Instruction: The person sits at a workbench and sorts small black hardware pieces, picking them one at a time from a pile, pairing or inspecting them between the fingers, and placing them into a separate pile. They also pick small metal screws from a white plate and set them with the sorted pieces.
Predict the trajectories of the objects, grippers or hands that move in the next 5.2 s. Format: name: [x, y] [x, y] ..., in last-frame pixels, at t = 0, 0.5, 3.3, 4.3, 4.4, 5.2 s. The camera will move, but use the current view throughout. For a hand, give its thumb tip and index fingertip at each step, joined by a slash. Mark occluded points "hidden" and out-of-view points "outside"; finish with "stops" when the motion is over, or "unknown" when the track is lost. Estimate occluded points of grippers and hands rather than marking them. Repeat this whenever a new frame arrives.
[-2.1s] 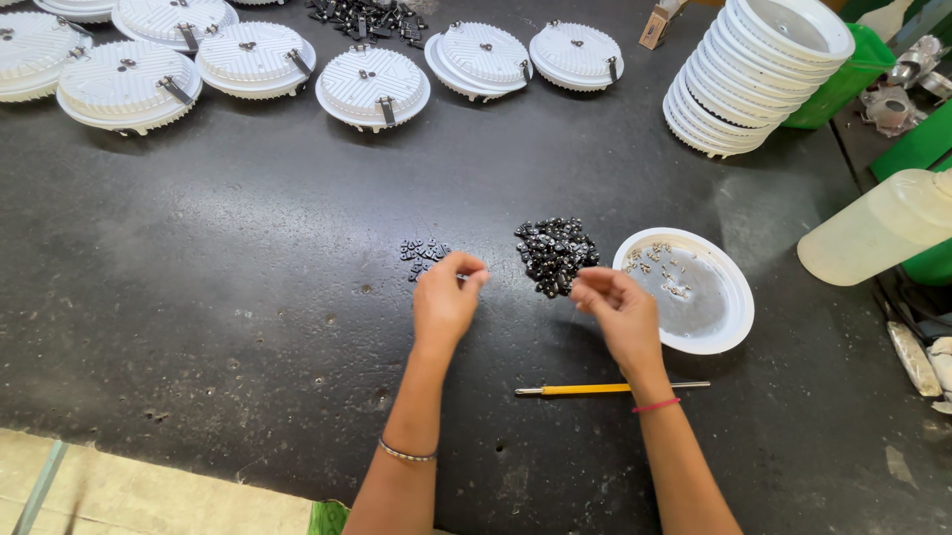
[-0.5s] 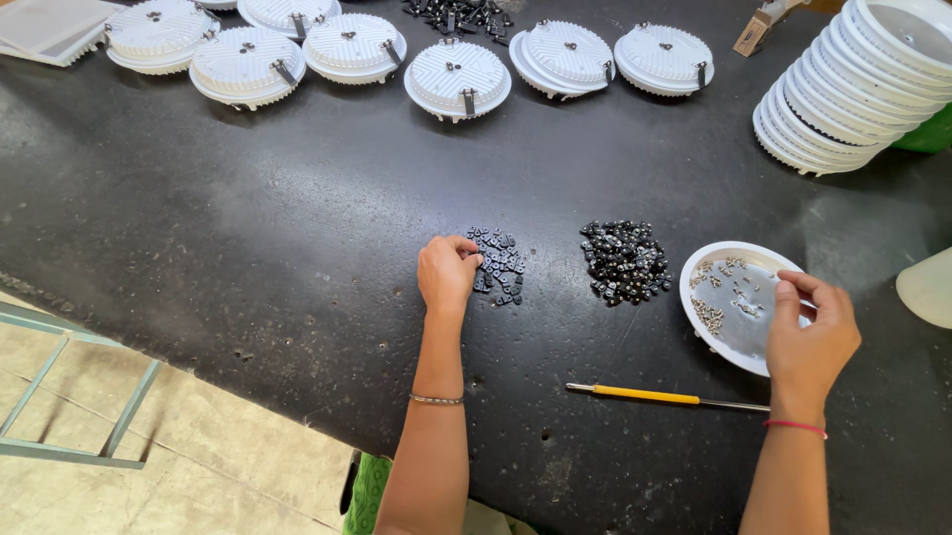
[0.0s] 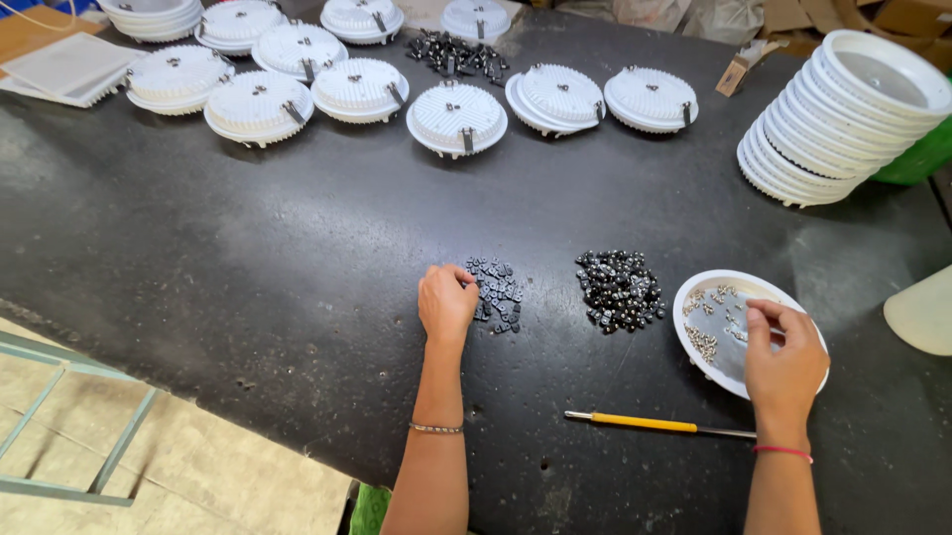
left hand: [468, 285]/[468, 281] [470, 279]/[466, 275] [524, 268]/[516, 261] [480, 256]/[480, 248] [471, 256]/[475, 249] [507, 261]/[511, 252]

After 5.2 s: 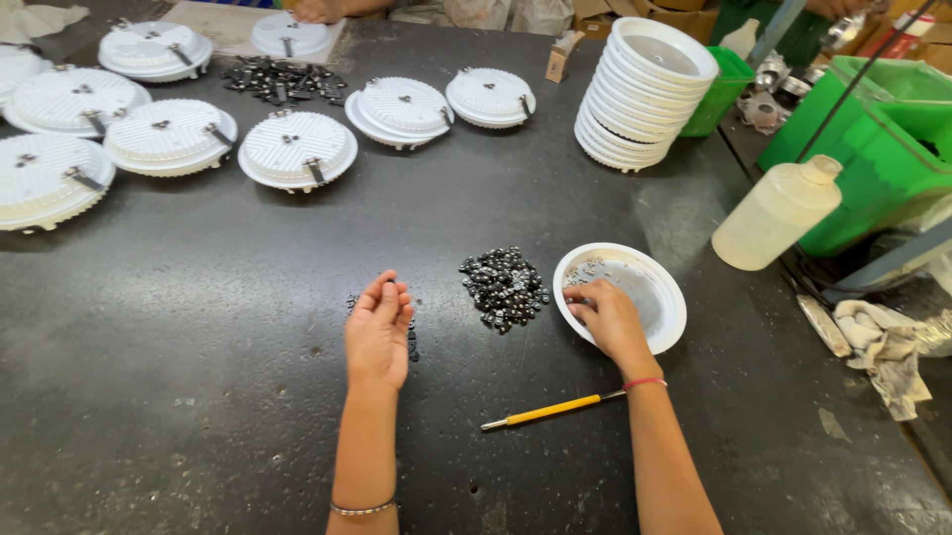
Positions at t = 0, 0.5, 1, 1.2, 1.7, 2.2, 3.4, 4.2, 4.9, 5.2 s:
small black plastic clamp piece: hidden hidden [532, 334] [512, 328] [503, 324] [504, 326] [495, 315] [505, 320] [497, 311] [483, 307]
small silver screw: hidden hidden hidden hidden hidden hidden [501, 320] [508, 322] [497, 314] [483, 310]
left hand: [389, 288]/[391, 278] [446, 288]/[450, 278] [521, 338]/[530, 329] [504, 334]/[512, 324] [496, 332]/[503, 319] [495, 332]/[503, 319] [489, 320]/[491, 312] [496, 326]/[499, 321] [491, 317]/[492, 311] [476, 308]/[474, 303]
right hand: [572, 311]/[569, 299] [583, 315]/[578, 305] [582, 310]/[583, 305] [588, 296]/[589, 293] [600, 287]/[600, 278] [589, 292]/[585, 282] [506, 318]/[507, 312] [516, 321]/[511, 313] [524, 310]/[519, 301] [595, 313]/[597, 298]

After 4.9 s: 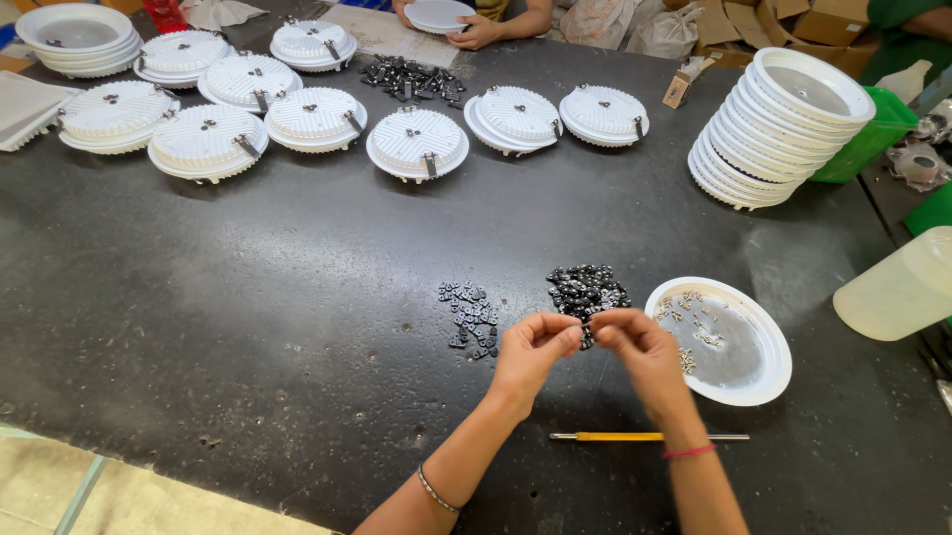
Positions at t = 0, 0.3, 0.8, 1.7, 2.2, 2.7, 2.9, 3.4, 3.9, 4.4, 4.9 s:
small black plastic clamp piece: [580, 327] [567, 320] [565, 314] [566, 327] [581, 335] [571, 331] [569, 331] [577, 327] [578, 321] [574, 329] [575, 330]
small silver screw: hidden hidden hidden hidden hidden hidden [598, 323] [584, 326] [583, 327] [578, 329] [579, 334]
left hand: [574, 332]/[574, 325] [560, 319]/[559, 314] [558, 316]/[564, 310] [561, 328]/[563, 325] [572, 341]/[578, 330] [561, 335]/[564, 328] [559, 332]/[560, 325] [567, 330]/[570, 325] [568, 325]/[571, 321] [562, 329]/[563, 323] [565, 332]/[568, 328]
right hand: [607, 332]/[603, 321] [680, 350]/[684, 335] [671, 350]/[674, 345] [683, 339]/[686, 332] [663, 337]/[663, 334] [656, 314]/[654, 311] [613, 321]/[608, 315] [592, 331]/[593, 320] [590, 333]/[587, 319] [587, 336]/[588, 328] [584, 335]/[584, 327]

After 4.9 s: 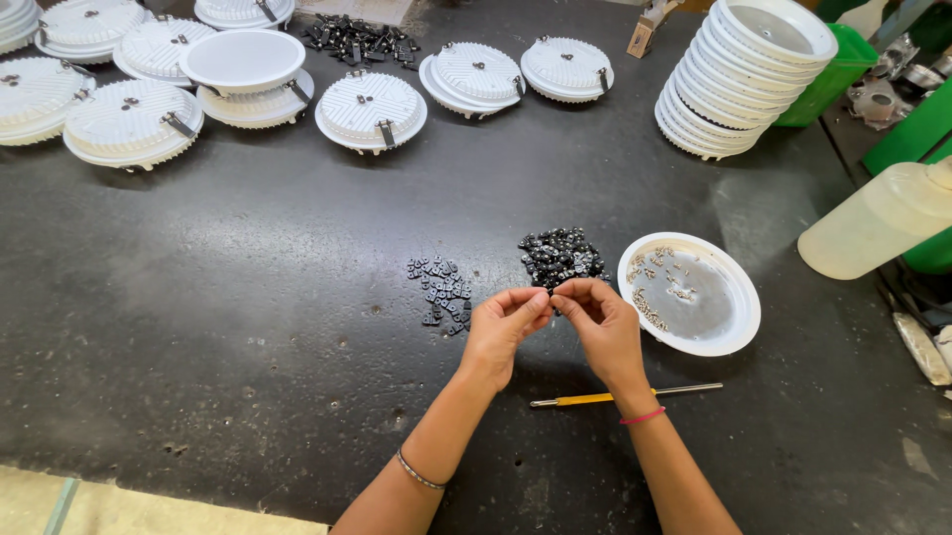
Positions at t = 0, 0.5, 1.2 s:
small black plastic clamp piece: [549, 294] [520, 275] [531, 283]
small silver screw: [553, 299] [602, 319] [604, 318]
left hand: [539, 298]/[542, 293] [513, 282]/[513, 277] [523, 288]/[524, 283]
right hand: [558, 299]/[558, 291] [620, 306]/[620, 298] [605, 320]/[606, 308]

